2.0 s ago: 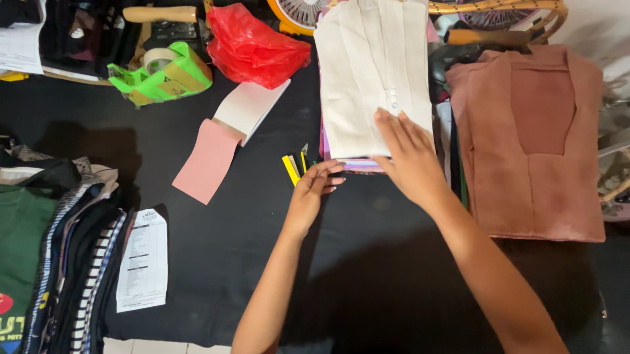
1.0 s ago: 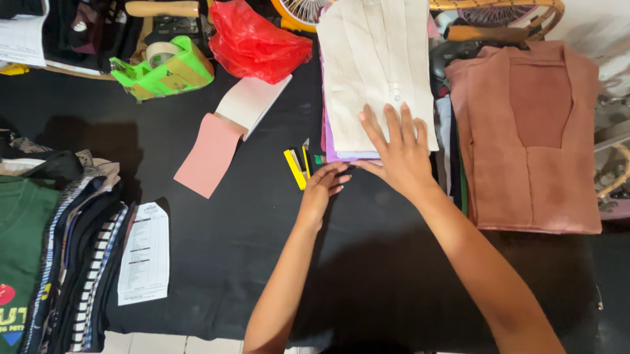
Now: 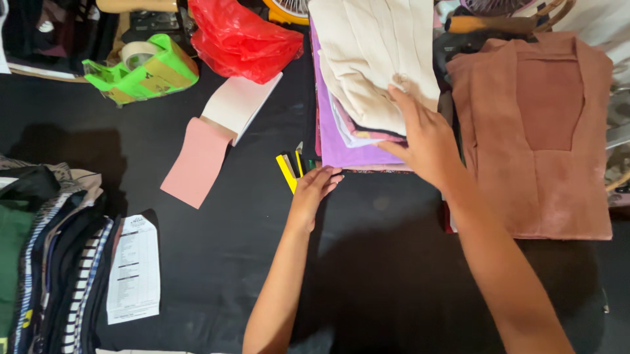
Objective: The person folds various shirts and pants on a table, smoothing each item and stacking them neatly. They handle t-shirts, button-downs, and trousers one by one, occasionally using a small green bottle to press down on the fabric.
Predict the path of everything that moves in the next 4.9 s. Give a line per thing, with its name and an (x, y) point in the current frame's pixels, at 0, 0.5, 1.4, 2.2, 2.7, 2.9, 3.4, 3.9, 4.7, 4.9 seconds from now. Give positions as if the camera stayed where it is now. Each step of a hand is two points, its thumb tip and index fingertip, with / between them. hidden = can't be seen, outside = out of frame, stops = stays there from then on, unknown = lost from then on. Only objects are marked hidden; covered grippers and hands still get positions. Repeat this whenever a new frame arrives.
cream buttoned blouse: (376, 59) (379, 70) (379, 70) (379, 70) (381, 66) (382, 66) (390, 117) (388, 204) (363, 263) (369, 264)
left hand: (327, 169)/(335, 166) (341, 173)/(343, 167) (349, 161)/(352, 155) (326, 157)/(337, 151) (328, 148)/(338, 142) (330, 138)/(343, 138) (342, 165)/(337, 151) (350, 262)/(341, 240) (327, 293)/(318, 283) (325, 259)/(314, 249)
right hand: (379, 145)/(395, 88) (361, 163)/(372, 116) (418, 319)/(417, 295) (409, 159)/(398, 153) (446, 143)/(428, 138) (438, 124)/(427, 119) (427, 186)/(425, 163) (431, 275)/(428, 238) (407, 305)/(409, 293) (415, 272)/(419, 257)

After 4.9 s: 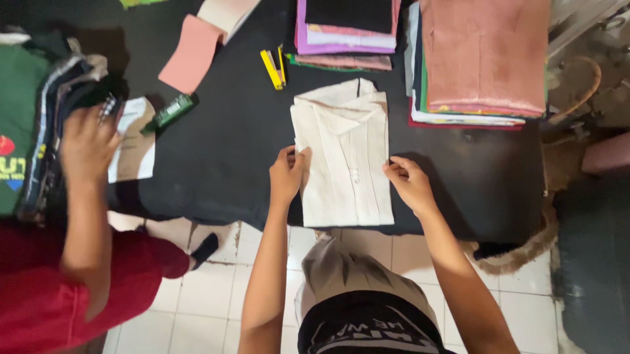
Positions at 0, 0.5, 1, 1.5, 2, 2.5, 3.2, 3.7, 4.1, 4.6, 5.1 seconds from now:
cream buttoned blouse: (343, 157) (358, 171) (363, 158) (357, 153) (362, 151) (353, 147) stops
small green spray bottle: (171, 112) (171, 112) (171, 112) (171, 112) (171, 112) (171, 112) (171, 112) (171, 112) (171, 112) (166, 124) (226, 121)
left hand: (303, 151)/(294, 147) (327, 116)/(312, 108) (338, 90)/(330, 89) (347, 117)/(331, 92) (335, 108)/(316, 87) (346, 116)/(337, 93) (347, 115)/(338, 91) (344, 111)/(330, 85) (245, 139)/(217, 115) (139, 132)/(129, 108) (211, 93)/(224, 89)
right hand: (384, 168)/(390, 160) (380, 122)/(399, 103) (399, 102)/(404, 99) (363, 121)/(377, 99) (377, 98)/(389, 81) (362, 116)/(373, 95) (379, 91)/(388, 75) (366, 107)/(374, 86) (273, 123)/(273, 90) (177, 130)/(165, 109) (238, 115)/(236, 109)

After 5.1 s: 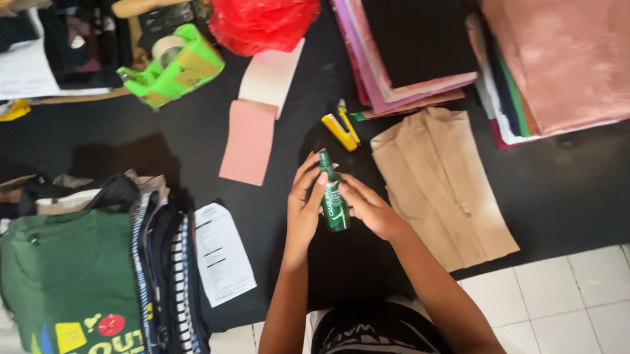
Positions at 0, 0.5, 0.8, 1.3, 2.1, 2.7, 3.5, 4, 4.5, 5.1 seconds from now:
black t-shirt with red collar: (417, 37) (417, 37) (417, 37) (417, 37) (417, 37) (417, 37) (417, 37) (417, 37) (417, 37) (485, 1)
small green spray bottle: (334, 197) (444, 193) (501, 165) (495, 193) (494, 198) (522, 200) (547, 219) (587, 187) stops
left hand: (325, 177)/(332, 167) (437, 194)/(434, 169) (431, 209)/(427, 190) (401, 247)/(392, 223) (399, 269)/(391, 244) (412, 263)/(405, 243) (421, 246)/(413, 229) (433, 188)/(426, 175) (444, 131)/(444, 117) (420, 104)/(440, 96)
right hand: (345, 189)/(332, 176) (470, 165)/(445, 182) (493, 162)/(511, 177) (488, 202)/(506, 209) (487, 207)/(497, 211) (511, 201)/(526, 213) (538, 218)/(550, 230) (533, 185)/(540, 168) (455, 95)/(469, 46) (536, 62)/(532, 37)

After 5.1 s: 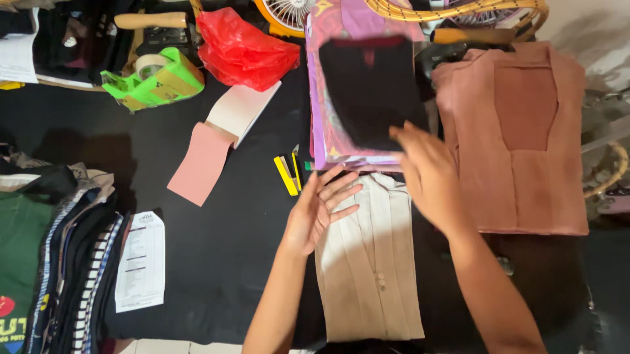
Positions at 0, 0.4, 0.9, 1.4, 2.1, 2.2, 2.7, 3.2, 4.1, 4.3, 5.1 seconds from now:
black t-shirt with red collar: (374, 94) (377, 203) (375, 271) (373, 287) (366, 297) stops
small green spray bottle: (502, 265) (502, 265) (502, 265) (502, 265) (502, 265) (502, 265) (450, 278) (449, 321) (404, 288) (413, 303) (406, 309)
left hand: (311, 179)/(340, 171) (356, 223)/(342, 183) (351, 292)/(339, 259) (338, 290)/(330, 275) (397, 292)/(389, 260) (399, 289)/(390, 257) (400, 286)/(382, 255) (396, 295)/(372, 264) (330, 337)/(295, 303) (318, 337)/(284, 303) (287, 329)/(252, 305)
right hand: (404, 156)/(398, 134) (409, 260)/(409, 229) (418, 296)/(432, 256) (409, 315)/(422, 283) (393, 294)/(398, 266) (400, 289)/(402, 264) (448, 290)/(456, 268) (437, 316)/(433, 297) (395, 266)/(402, 296) (395, 284)/(410, 315) (386, 312)/(401, 297)

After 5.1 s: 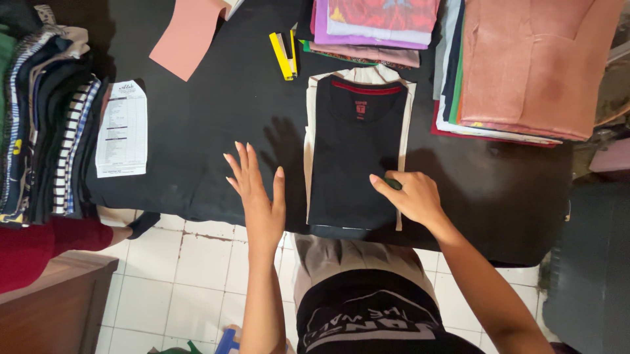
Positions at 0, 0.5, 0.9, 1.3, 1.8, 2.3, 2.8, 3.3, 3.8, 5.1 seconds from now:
pink patterned shirt: (382, 13) (382, 13) (382, 13) (382, 13) (382, 13) outside outside (383, 42) (380, 97) (354, 135)
small green spray bottle: (393, 183) (415, 184) (436, 164) (462, 148) stops
left hand: (280, 171)/(247, 145) (290, 174)/(262, 145) (310, 162)/(286, 131) (348, 123)/(334, 88) (331, 4)/(332, 6) outside (345, 2)/outside (355, 70)/(340, 47) (337, 115)/(322, 99) (328, 180)/(306, 173)
right hand: (374, 180)/(389, 176) (396, 176)/(402, 187) (418, 162)/(438, 152) (408, 117)/(440, 82) (384, 34)/outside (409, 13)/outside (394, 81)/(378, 47) (416, 83)/(430, 59) (408, 129)/(428, 99) (382, 174)/(399, 159)

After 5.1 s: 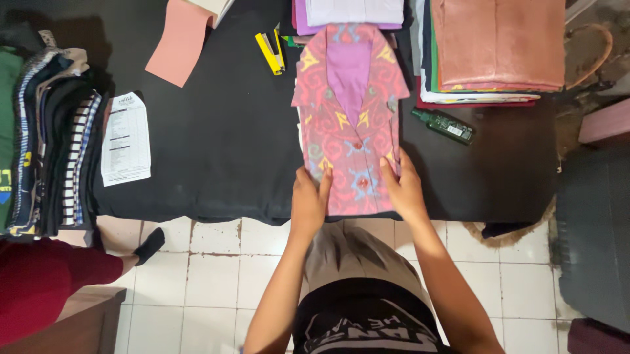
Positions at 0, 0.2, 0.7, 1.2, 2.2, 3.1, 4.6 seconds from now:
small green spray bottle: (445, 125) (445, 125) (436, 123) (421, 155) (389, 82) (372, 159) (435, 152)
left hand: (330, 169)/(308, 165) (330, 179)/(307, 170) (389, 164)/(374, 130) (374, 162)/(353, 132) (324, 175)/(311, 150) (293, 181)/(281, 161) (302, 180)/(295, 161)
right hand: (383, 160)/(398, 145) (384, 172)/(397, 156) (434, 134)/(445, 117) (441, 146)/(411, 144) (370, 75)/(386, 91) (353, 158)/(368, 149) (422, 156)/(445, 144)

